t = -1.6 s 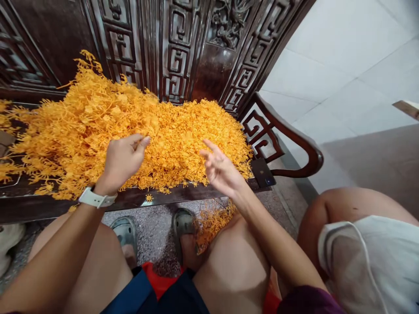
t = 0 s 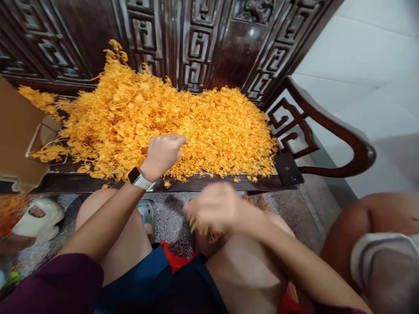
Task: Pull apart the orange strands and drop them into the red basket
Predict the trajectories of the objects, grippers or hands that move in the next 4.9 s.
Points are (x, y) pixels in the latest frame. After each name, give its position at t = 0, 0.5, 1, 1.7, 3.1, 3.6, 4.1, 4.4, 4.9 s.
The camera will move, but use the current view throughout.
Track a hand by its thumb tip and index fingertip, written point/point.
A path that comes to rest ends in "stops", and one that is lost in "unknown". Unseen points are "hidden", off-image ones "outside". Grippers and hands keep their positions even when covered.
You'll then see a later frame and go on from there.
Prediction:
orange plastic branching sprig: (185, 146) (166, 125) (218, 160) (213, 176) (202, 176) (202, 176) (207, 193) (206, 181) (207, 181)
left hand: (175, 142)/(182, 142) (158, 109)/(166, 118) (197, 158)/(211, 158) (194, 158)/(207, 160) (177, 153)/(193, 156) (186, 154)/(192, 156) (202, 172)/(199, 175) (192, 160)/(197, 165) (184, 161)/(202, 167)
right hand: (194, 228)/(192, 228) (229, 133)/(220, 138) (226, 135)/(226, 134) (230, 143)/(238, 146) (245, 125)/(250, 134) (240, 139)/(228, 146) (206, 168)/(208, 165) (202, 167)/(208, 166) (233, 135)/(228, 149)

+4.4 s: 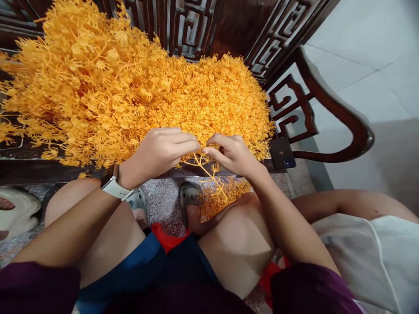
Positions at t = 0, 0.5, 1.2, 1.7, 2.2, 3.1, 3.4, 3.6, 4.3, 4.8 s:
orange plastic branching sprig: (206, 169) (208, 170) (192, 156) (209, 167) (218, 193) (207, 177) (210, 183) (209, 182) (204, 163) (150, 105)
left hand: (191, 145)/(196, 151) (181, 147)/(202, 154) (167, 137)/(189, 144) (177, 143)/(193, 146) (202, 170)/(206, 170) (187, 153)/(197, 157) (194, 162)/(198, 162) (193, 161)/(196, 162) (179, 152)/(193, 161) (152, 102)/(159, 111)
right hand: (202, 153)/(207, 152) (245, 114)/(233, 132) (313, 104)/(270, 115) (287, 99)/(252, 103) (251, 102)/(231, 126) (225, 152)/(226, 155) (275, 116)/(255, 102) (211, 156)/(208, 144) (242, 149)/(244, 153) (240, 110)/(224, 121)

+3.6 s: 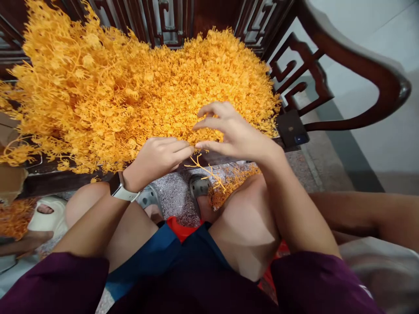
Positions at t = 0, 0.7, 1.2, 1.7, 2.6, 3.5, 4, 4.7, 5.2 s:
orange plastic branching sprig: (206, 170) (192, 152) (128, 104) (112, 87) hidden hidden hidden hidden hidden
orange plastic branching sprig: hidden hidden hidden hidden (181, 121) (206, 124) (200, 128) (211, 145) (219, 154)
left hand: (186, 152)/(191, 152) (166, 145)/(181, 151) (129, 100)/(140, 107) (91, 69)/(105, 58) (184, 94)/(162, 78) (203, 109)/(185, 109) (199, 127)/(196, 136) (219, 142)/(220, 144) (229, 114)/(236, 114)
right hand: (199, 144)/(196, 132) (235, 131)/(239, 134) (225, 89)/(212, 105) (163, 132)/(166, 116) (185, 129)/(185, 114) (239, 123)/(225, 134) (237, 110)/(218, 117) (256, 105)/(237, 123) (274, 103)/(255, 123)

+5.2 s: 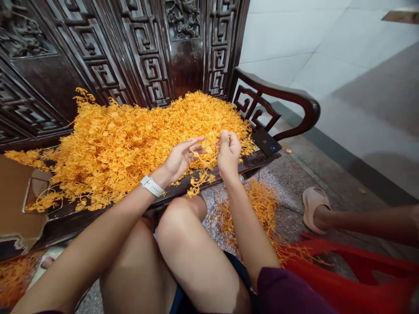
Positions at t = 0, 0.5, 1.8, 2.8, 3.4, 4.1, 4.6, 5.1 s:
orange plastic branching sprig: (204, 167) (209, 181) (176, 200) (197, 177) (204, 163) (241, 147) (195, 185) (173, 183)
left hand: (200, 139)/(207, 139) (206, 139)/(203, 143) (189, 170)/(183, 168) (195, 142)/(197, 147) (192, 128)/(199, 132) (234, 164)/(235, 153) (201, 121)/(200, 146) (177, 123)/(185, 137)
right hand: (225, 129)/(222, 142) (209, 128)/(208, 144) (195, 143)/(210, 157) (210, 115)/(212, 113) (211, 134)/(216, 137) (239, 148)/(243, 152) (191, 160)/(197, 165) (175, 161)/(177, 165)

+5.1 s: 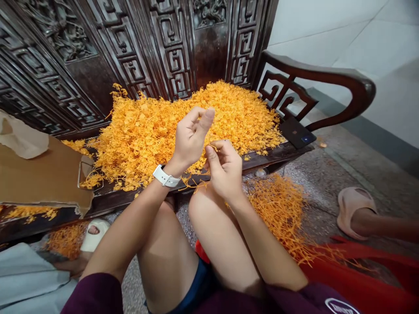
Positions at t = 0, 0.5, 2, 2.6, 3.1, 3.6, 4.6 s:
orange plastic branching sprig: (204, 167) (201, 159) (286, 159) (282, 163) (255, 191) (245, 210) (355, 137)
left hand: (214, 109)/(215, 125) (200, 105)/(197, 129) unknown
right hand: (206, 147)/(206, 152) (205, 136)/(205, 141) (359, 114)/(328, 140) (328, 139)/(307, 154) (265, 185)/(258, 201) (215, 229)/(221, 237) outside

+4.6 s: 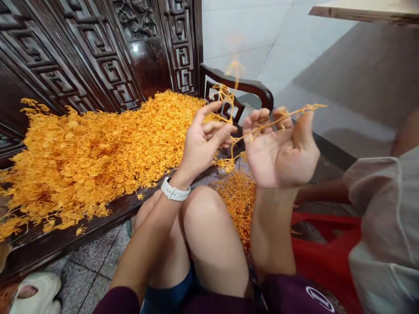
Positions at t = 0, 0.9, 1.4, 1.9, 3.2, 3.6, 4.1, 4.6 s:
orange plastic branching sprig: (239, 135) (180, 150) (128, 109) (127, 132) (140, 126) (117, 113) (143, 141) (148, 144)
left hand: (235, 125)/(222, 108) (168, 121)/(165, 119) (135, 117)/(133, 117) (124, 122)/(121, 118) (125, 108)/(127, 114) (118, 103)/(120, 108) (138, 101)/(147, 115) (127, 91)/(134, 105)
right hand: (321, 100)/(272, 115) (189, 150)/(194, 145) unknown

